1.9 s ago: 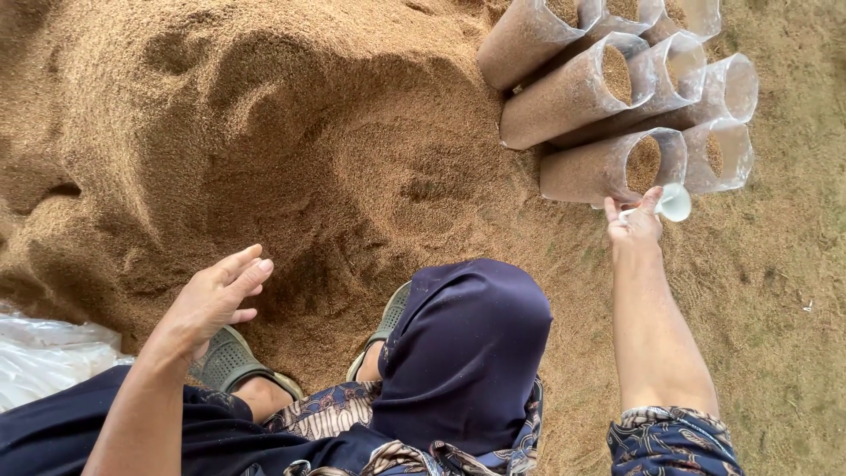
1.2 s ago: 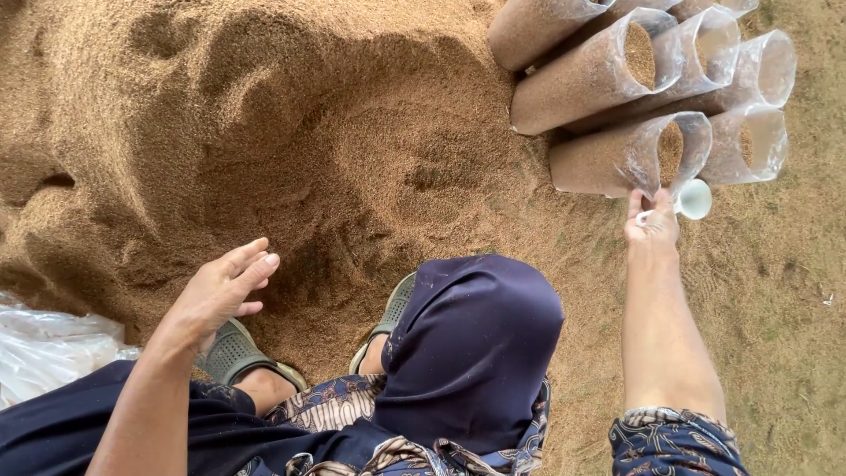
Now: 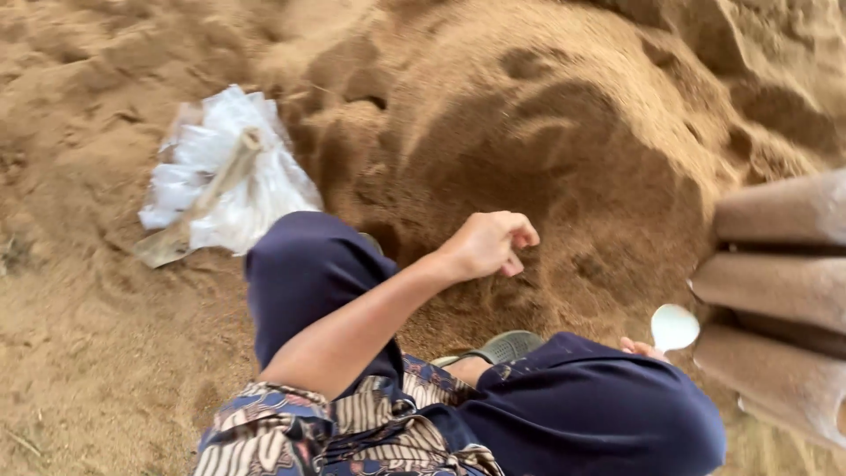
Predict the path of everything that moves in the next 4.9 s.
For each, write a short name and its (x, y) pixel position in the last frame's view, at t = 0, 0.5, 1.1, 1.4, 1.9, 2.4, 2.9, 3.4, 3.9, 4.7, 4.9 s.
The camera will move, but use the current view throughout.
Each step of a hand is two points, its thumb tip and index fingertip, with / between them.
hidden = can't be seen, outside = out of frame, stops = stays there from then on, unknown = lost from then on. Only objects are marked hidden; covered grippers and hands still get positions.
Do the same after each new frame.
white plastic rice paddle: (670, 333) (719, 145) (621, 161) (611, 161) (610, 167) (623, 165) (686, 155) (694, 186) (684, 181) (678, 167) (678, 170)
clear plastic bag: hidden hidden (237, 217) (227, 197) (205, 188) (159, 164) (451, 126) (545, 148) (523, 176) (505, 185) (502, 170)
left hand: (511, 255)/(532, 247) (274, 104)/(286, 66) (225, 231)/(219, 223) (204, 212)/(200, 211) (178, 191)/(169, 191) (104, 155)/(97, 159) (365, 51)/(364, 51) (476, 90)/(459, 88) (463, 130)/(454, 96) (430, 147)/(431, 159) (417, 128)/(419, 130)
right hand: (680, 351)/(665, 343) (695, 184)/(694, 163) (615, 195)/(609, 185) (607, 194)/(601, 188) (607, 200)/(599, 192) (617, 199)/(610, 191) (630, 211)/(640, 197) (650, 211)/(653, 193) (621, 219)/(621, 201) (617, 204)/(619, 177) (609, 207)/(608, 182)

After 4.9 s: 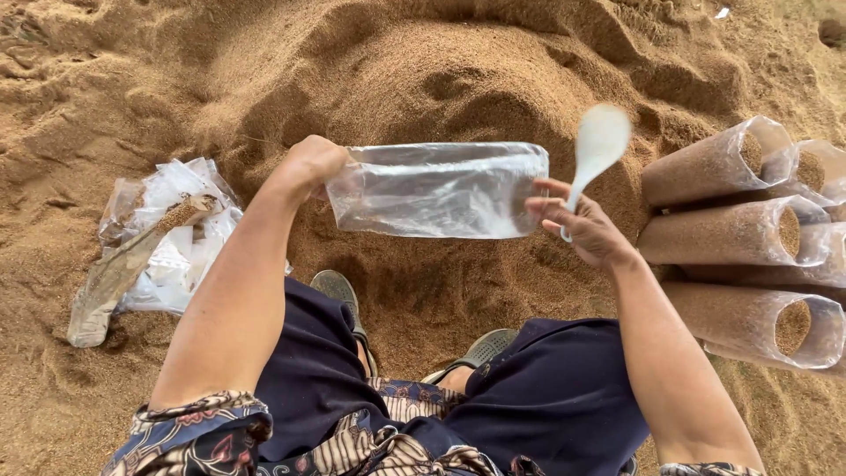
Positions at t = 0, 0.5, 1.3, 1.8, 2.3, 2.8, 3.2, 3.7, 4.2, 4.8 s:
white plastic rice paddle: (594, 159) (580, 153) (608, 144) (591, 140) (605, 158) (589, 152) (558, 159) (541, 207) (525, 198) (456, 204)
clear plastic bag: (439, 190) (459, 168) (456, 198) (440, 187) (460, 175) (452, 164) (457, 166) (411, 174) (420, 160) (448, 201)
left hand: (348, 167)/(351, 168) (390, 141)/(373, 104) (349, 155)/(355, 151) (352, 123)/(337, 134) (376, 162)/(390, 94) (374, 123)/(383, 104) (407, 134)/(422, 105) (326, 124)/(318, 120) (309, 113)/(301, 108) (332, 145)/(354, 118)
right hand: (543, 204)/(537, 181) (542, 207)/(535, 194) (555, 188)/(551, 181) (544, 194)/(534, 185) (562, 190)/(558, 181) (544, 193)/(540, 187) (527, 207)/(522, 203) (547, 227)/(548, 238) (543, 233)/(530, 234) (485, 235)/(472, 226)

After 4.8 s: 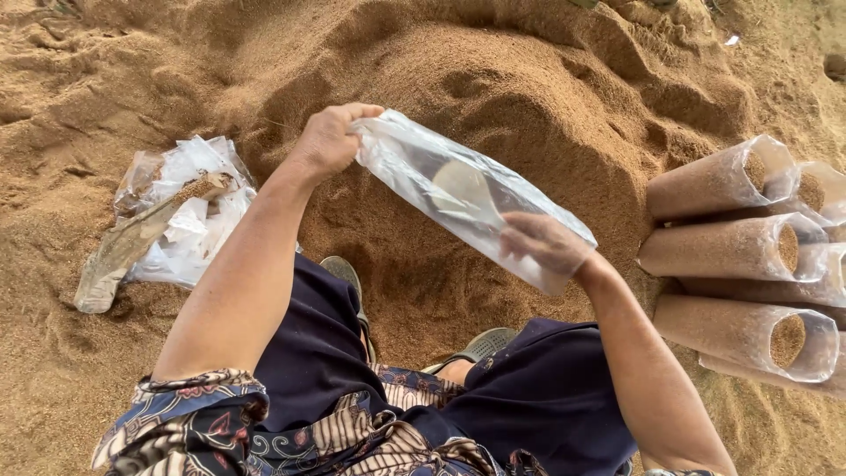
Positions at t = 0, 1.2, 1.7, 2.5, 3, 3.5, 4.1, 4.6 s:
white plastic rice paddle: (476, 202) (438, 185) (435, 206) (442, 220) (450, 204) (442, 208) (468, 280) (437, 264)
clear plastic bag: (469, 198) (498, 236) (505, 243) (491, 252) (494, 237) (504, 258) (473, 285) (434, 263)
left hand: (362, 137)/(385, 112) (384, 178)/(421, 127) (407, 118)/(403, 152) (394, 177)/(397, 164) (386, 143)/(407, 139) (407, 157)/(428, 157) (431, 232)/(416, 219) (444, 244)/(436, 239)
right hand: (503, 234)/(490, 225) (473, 222)/(456, 206) (455, 230)/(455, 193) (516, 266)/(475, 244) (469, 243)/(452, 226) (464, 256)/(446, 239) (492, 291)/(490, 283) (472, 274)/(459, 265)

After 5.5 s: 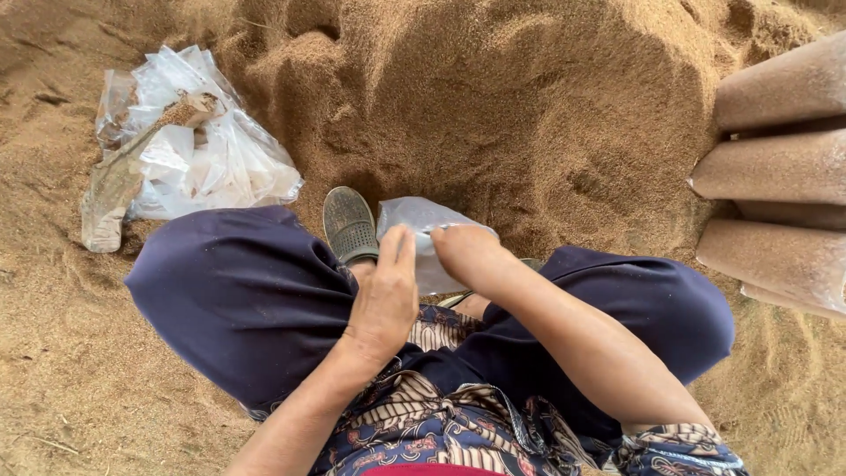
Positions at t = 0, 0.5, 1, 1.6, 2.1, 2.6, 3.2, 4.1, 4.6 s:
white plastic rice paddle: (427, 239) (425, 226) (577, 164) (601, 196) (558, 255) (535, 222) (521, 160) (587, 223) (544, 182)
clear plastic bag: (430, 242) (416, 232) (484, 187) (485, 182) (476, 175) (475, 182) (468, 189) (480, 171) (482, 180)
left hand: (402, 275)/(406, 230) (395, 254)/(404, 210) (435, 208)/(448, 159) (445, 205)/(450, 171) (439, 202)/(437, 164) (445, 200)/(434, 165) (454, 207)/(437, 162) (453, 200)/(439, 151) (456, 205)/(440, 160)
right hand: (449, 244)/(449, 246) (463, 238)/(435, 221) (659, 196)/(639, 172) (629, 219)/(625, 206) (542, 266)/(553, 256) (532, 226)/(532, 214) (547, 202)/(540, 161) (561, 244)/(576, 233) (544, 206)/(547, 190)

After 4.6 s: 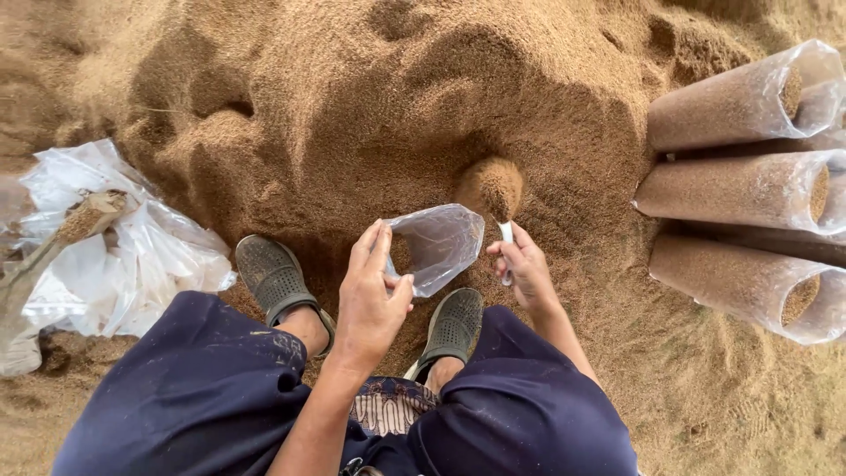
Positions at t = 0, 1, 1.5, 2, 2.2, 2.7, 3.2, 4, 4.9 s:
white plastic rice paddle: (502, 214) (585, 224) (584, 201) (534, 177) (515, 193) (515, 192) (524, 209) (469, 232) (489, 239)
clear plastic bag: (431, 247) (424, 245) (428, 244) (434, 246) (436, 252) (430, 256) (432, 256) (429, 270) (423, 261)
left hand: (404, 280)/(382, 227) (397, 282)/(378, 225) (401, 274)/(380, 220) (408, 280)/(385, 225) (411, 283)/(387, 230) (405, 289)/(382, 237) (408, 290)/(385, 235) (405, 292)/(381, 240) (387, 293)/(376, 238)
right hand: (503, 242)/(506, 220) (561, 247)/(588, 235) (567, 205)/(583, 196) (532, 217)/(538, 187) (523, 247)/(525, 203) (519, 241)/(532, 206) (510, 233)/(527, 215) (506, 271)/(498, 230) (503, 253)/(497, 241)

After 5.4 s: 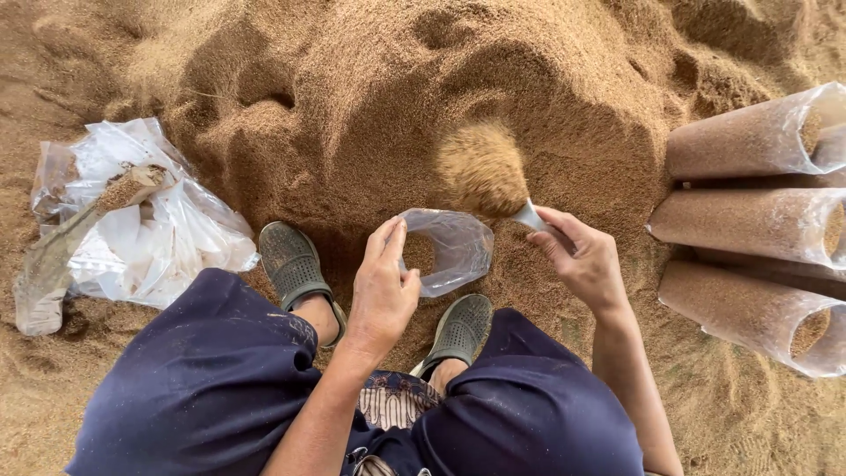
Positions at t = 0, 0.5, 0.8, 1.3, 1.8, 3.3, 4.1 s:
white plastic rice paddle: (508, 198) (537, 227) (514, 299) (523, 231) (507, 214) (521, 197) (500, 253)
right hand: (534, 237)/(535, 213) (562, 265)/(560, 246) (541, 309)/(533, 305) (529, 247)/(527, 232) (536, 250)/(539, 229) (541, 251)/(538, 222) (512, 270)/(510, 261)

